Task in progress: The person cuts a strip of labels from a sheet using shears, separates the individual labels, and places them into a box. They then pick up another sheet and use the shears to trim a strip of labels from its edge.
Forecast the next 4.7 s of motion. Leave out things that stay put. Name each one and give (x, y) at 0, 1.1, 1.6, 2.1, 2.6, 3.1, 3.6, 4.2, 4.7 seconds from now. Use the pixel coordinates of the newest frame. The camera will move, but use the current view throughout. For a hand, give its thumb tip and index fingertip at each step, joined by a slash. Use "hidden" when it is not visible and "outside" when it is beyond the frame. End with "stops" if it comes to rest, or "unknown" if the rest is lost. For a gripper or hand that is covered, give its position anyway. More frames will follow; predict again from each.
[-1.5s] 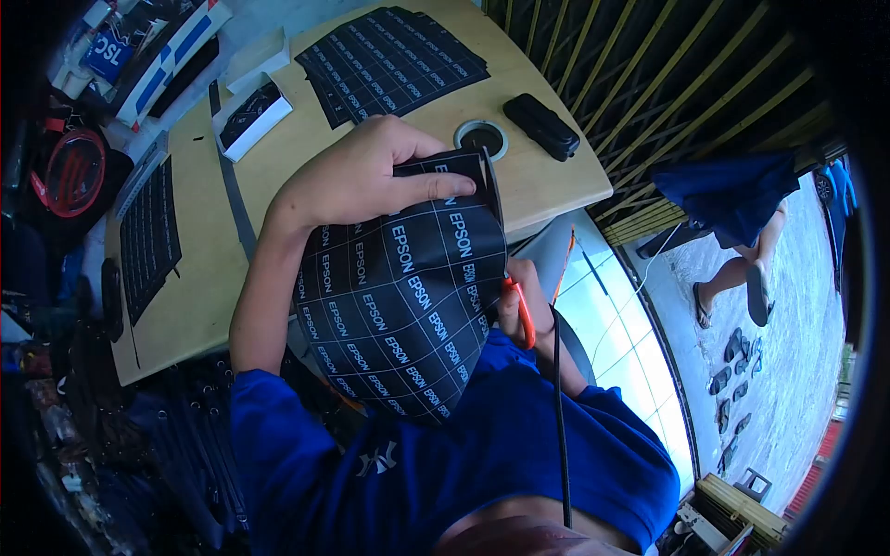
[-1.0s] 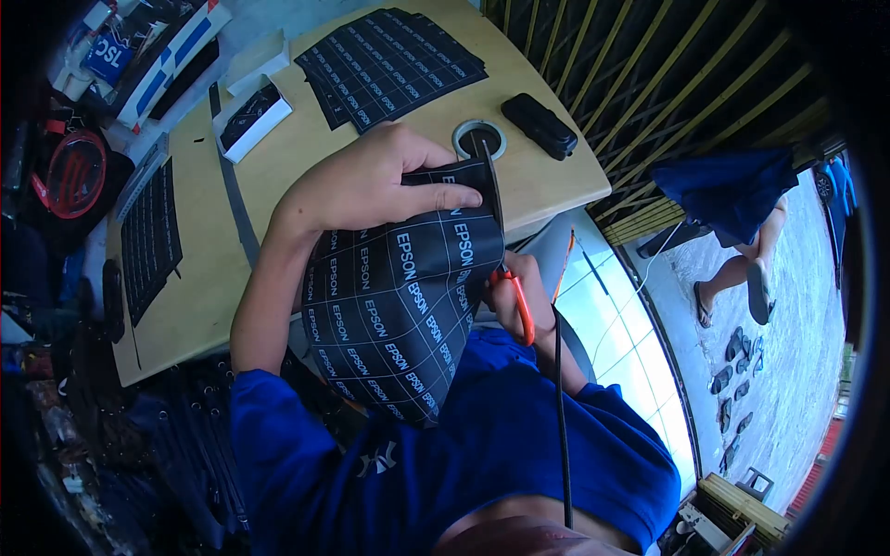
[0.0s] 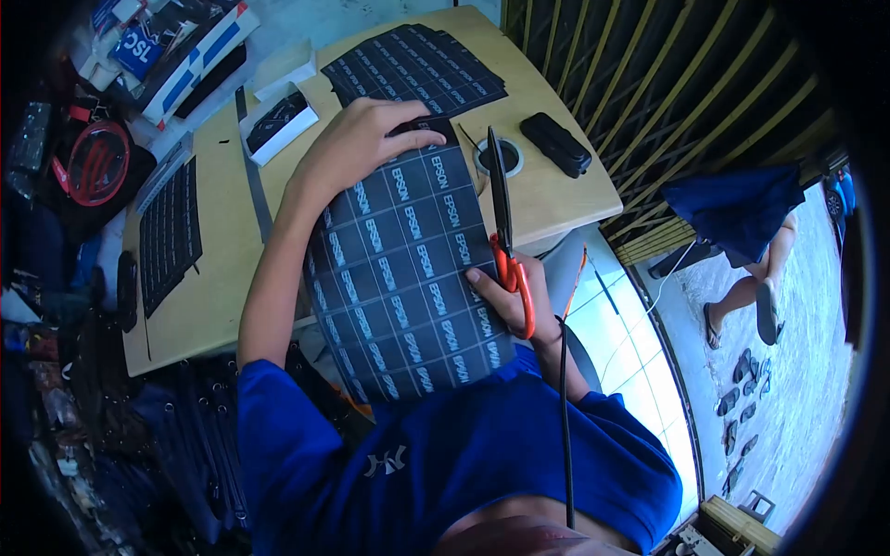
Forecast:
black EPSON label sheet: (409, 267) (389, 251) (377, 227) (368, 261) (359, 266) stops
orange-handled shears: (505, 247) (517, 265) (497, 270) (479, 279) (512, 307) (508, 353) (493, 337) stops
left hand: (435, 138)/(430, 125) (346, 347)/(345, 345) (399, 392)/(397, 369) (438, 287)/(445, 295) (447, 286)/(451, 287) stops
right hand: (469, 277)/(471, 265) (482, 258)/(485, 269) (449, 271)/(454, 277) (452, 302)/(463, 314) (496, 332)/(501, 335) (503, 374)/(502, 370) (495, 352)/(488, 363) stops

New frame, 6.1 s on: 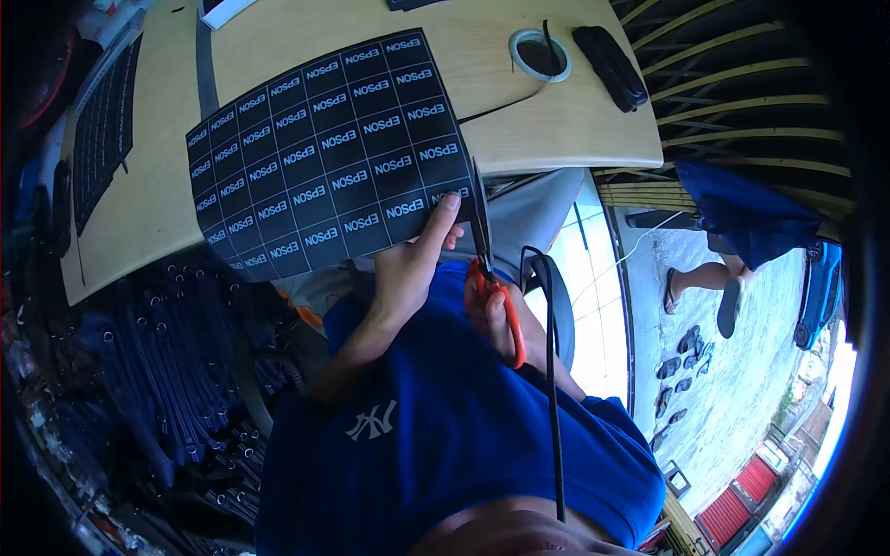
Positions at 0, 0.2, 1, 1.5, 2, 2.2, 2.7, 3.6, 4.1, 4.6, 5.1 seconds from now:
black EPSON label sheet: (328, 157) (334, 159) (339, 162) (342, 164) (347, 168) (346, 168) (341, 168) (351, 173) (358, 173) (358, 178) (346, 171)
orange-handled shears: (488, 272) (488, 269) (488, 268) (490, 267) (494, 262) (492, 263) (489, 262) (498, 265) (503, 262) (508, 255) (516, 275)
left hand: (452, 199)/(452, 199) (457, 208)/(454, 208) (463, 216)/(460, 218) (462, 221)/(463, 225) (466, 230)/(466, 227) (466, 229)/(466, 228) (463, 227)/(463, 226) (471, 242)/(467, 232) (472, 244)/(472, 233) (475, 258)/(477, 244) (467, 225)/(465, 218)
right hand: (492, 297)/(481, 312) (491, 292)/(474, 307) (494, 283)/(478, 312) (495, 284)/(472, 303) (500, 281)/(475, 294) (498, 289)/(475, 295) (490, 291)/(468, 294) (492, 264)/(462, 294) (506, 264)/(469, 293) (505, 261)/(483, 292) (527, 295)/(503, 312)

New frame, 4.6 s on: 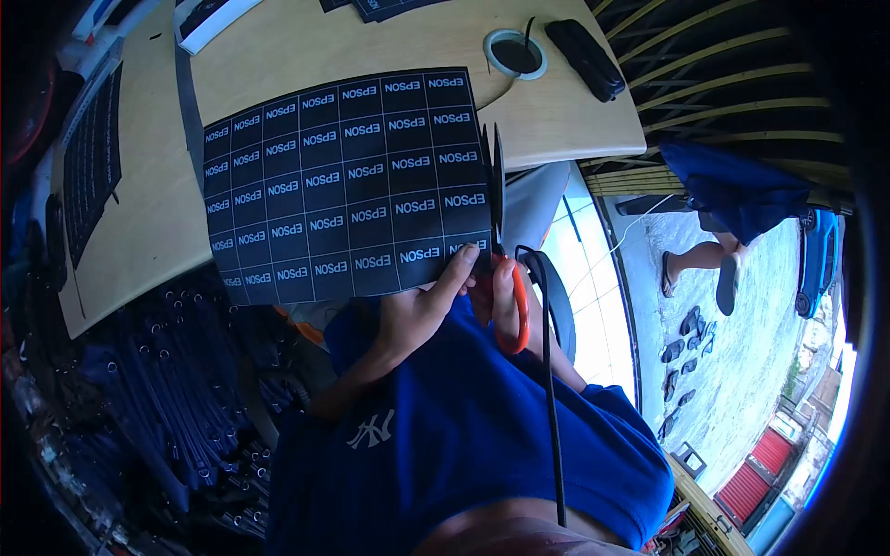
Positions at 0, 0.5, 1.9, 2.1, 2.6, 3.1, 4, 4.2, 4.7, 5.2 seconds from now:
black EPSON label sheet: (346, 189) (335, 183) (356, 194) (355, 194) (358, 205) stops
orange-handled shears: (501, 253) (511, 272) (502, 254) (502, 254) (506, 248) (502, 245) (507, 234) (505, 242) (503, 233) (501, 233)
left hand: (468, 258)/(469, 245) (457, 227)/(455, 219) (476, 269)/(478, 260) (477, 269)/(479, 260) (481, 286)/(476, 268) (478, 288)/(472, 272) (482, 299)/(477, 283) (475, 286)/(470, 271) (478, 301)/(476, 283) (476, 300)/(475, 282)
right hand: (498, 258)/(480, 292) (522, 290)/(501, 309) (499, 251)/(470, 297) (500, 248)/(473, 294) (502, 248)/(483, 284) (500, 240)/(482, 291) (515, 232)/(486, 272) (516, 246)/(482, 282) (505, 233)/(482, 268) (504, 229)/(472, 270)

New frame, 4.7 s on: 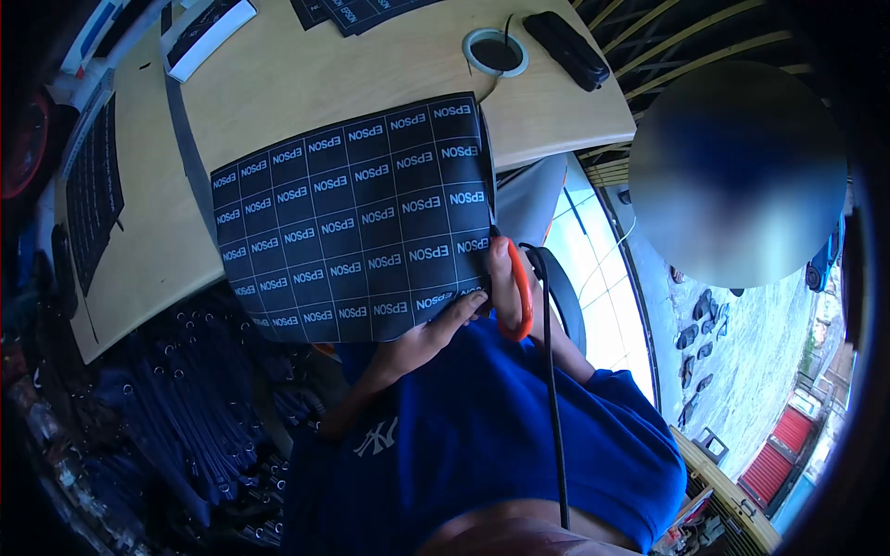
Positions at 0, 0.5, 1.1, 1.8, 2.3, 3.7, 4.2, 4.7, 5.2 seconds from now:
black EPSON label sheet: (355, 222) (354, 220) (357, 226) (352, 228) (341, 230) (281, 202) (279, 205) (273, 206) (262, 205)
orange-handled shears: (498, 234) (496, 234) (499, 231) (496, 226) (490, 221) (442, 235) (425, 214) (468, 215) (452, 220)
left hand: (478, 303)/(475, 286) (476, 302)/(474, 284) (476, 312)/(475, 294) (466, 323)/(471, 300) (444, 325)/(445, 307) (315, 302)/(327, 286) (318, 310)/(328, 289) (305, 310)/(317, 293) (272, 312)/(272, 303)
right hand: (499, 234)/(481, 269) (498, 229)/(472, 273) (498, 228)/(479, 279) (496, 222)/(484, 283) (488, 225)/(480, 268) (413, 261)/(416, 253) (390, 239)/(387, 241) (430, 240)/(423, 250) (415, 241)/(409, 243)

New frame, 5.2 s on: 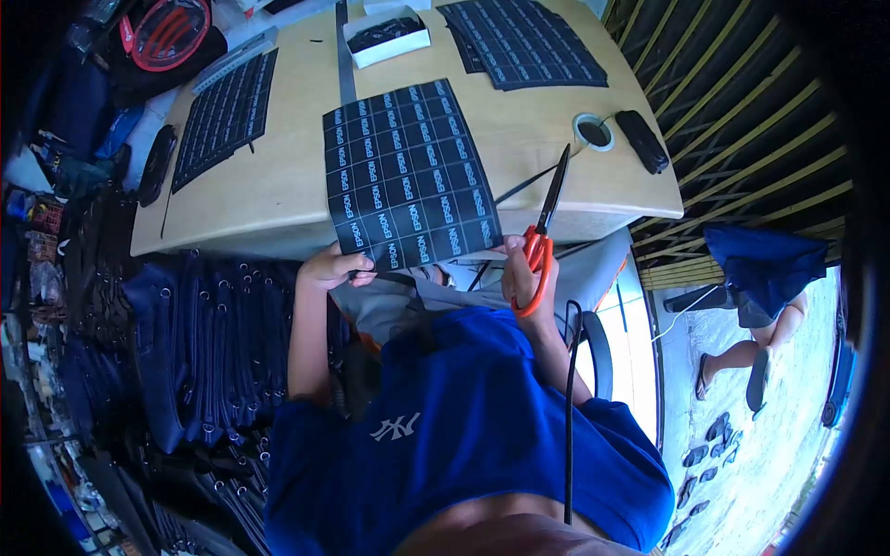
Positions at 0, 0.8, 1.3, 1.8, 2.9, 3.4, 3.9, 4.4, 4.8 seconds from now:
black EPSON label sheet: (407, 175) (400, 164) (391, 159) (403, 152) (429, 163) stops
orange-handled shears: (541, 234) (503, 224) (512, 205) (593, 256) (526, 324) (524, 310) (519, 296) stops
thin black offcut strip: (542, 172) (542, 172) (567, 147) hidden hidden hidden hidden hidden hidden
left hand: (370, 263)/(373, 258) (400, 285)/(425, 255) (392, 236)/(393, 212) (426, 225)/(427, 220) (482, 230)/(486, 235) (485, 221)/(488, 218) (493, 228)/(494, 223) stops
right hand: (512, 239)/(504, 245) (463, 238)/(471, 238) (510, 226)/(530, 195) (559, 254)/(566, 264) (513, 347)/(515, 340) (527, 332)/(516, 340) (512, 305)/(506, 327) (511, 300)/(507, 328) (514, 296)/(507, 331)

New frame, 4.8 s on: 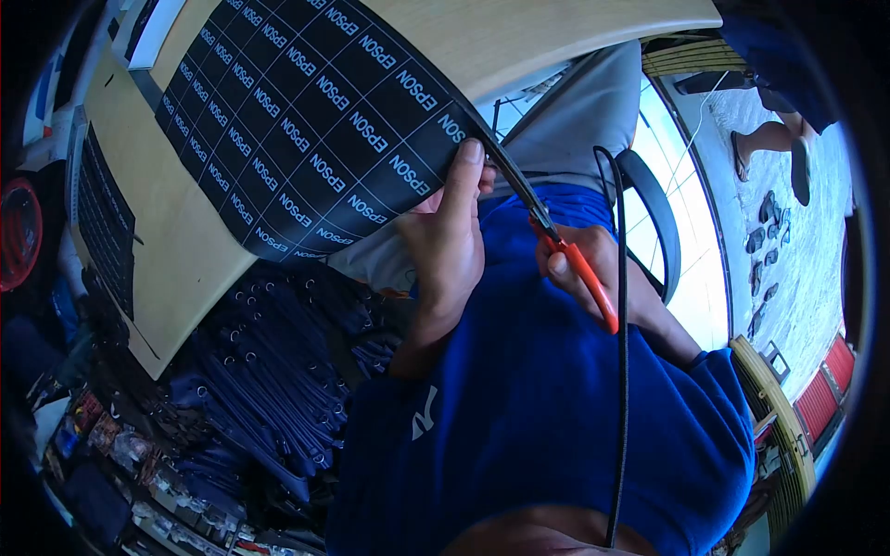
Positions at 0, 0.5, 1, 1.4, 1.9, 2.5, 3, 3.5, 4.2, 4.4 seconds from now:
black EPSON label sheet: (309, 122) (309, 120) (309, 127) (309, 125) (311, 123) (315, 120) (320, 125) (318, 126) (330, 127) (330, 127)
orange-handled shears: (547, 227) (545, 226) (537, 217) (534, 216) (534, 214) (531, 211) (528, 209) (526, 206) (529, 202) (532, 200)
left hand: (468, 147)/(463, 138) (467, 147)/(465, 137) (474, 152)/(469, 144) (474, 153)/(471, 147) (472, 149)/(479, 148) (478, 159)/(476, 156) (480, 172)/(479, 169) (479, 173)/(478, 171) (498, 181)/(494, 174) (502, 190)/(499, 180)
right hand: (556, 264)/(555, 275) (549, 271)/(559, 270) (567, 283)/(547, 262) (557, 266)/(546, 266) (523, 248)/(549, 265) (543, 272)/(541, 258) (524, 251)/(536, 256) (520, 247)/(530, 252) (537, 265)/(528, 244) (536, 261)/(524, 232)

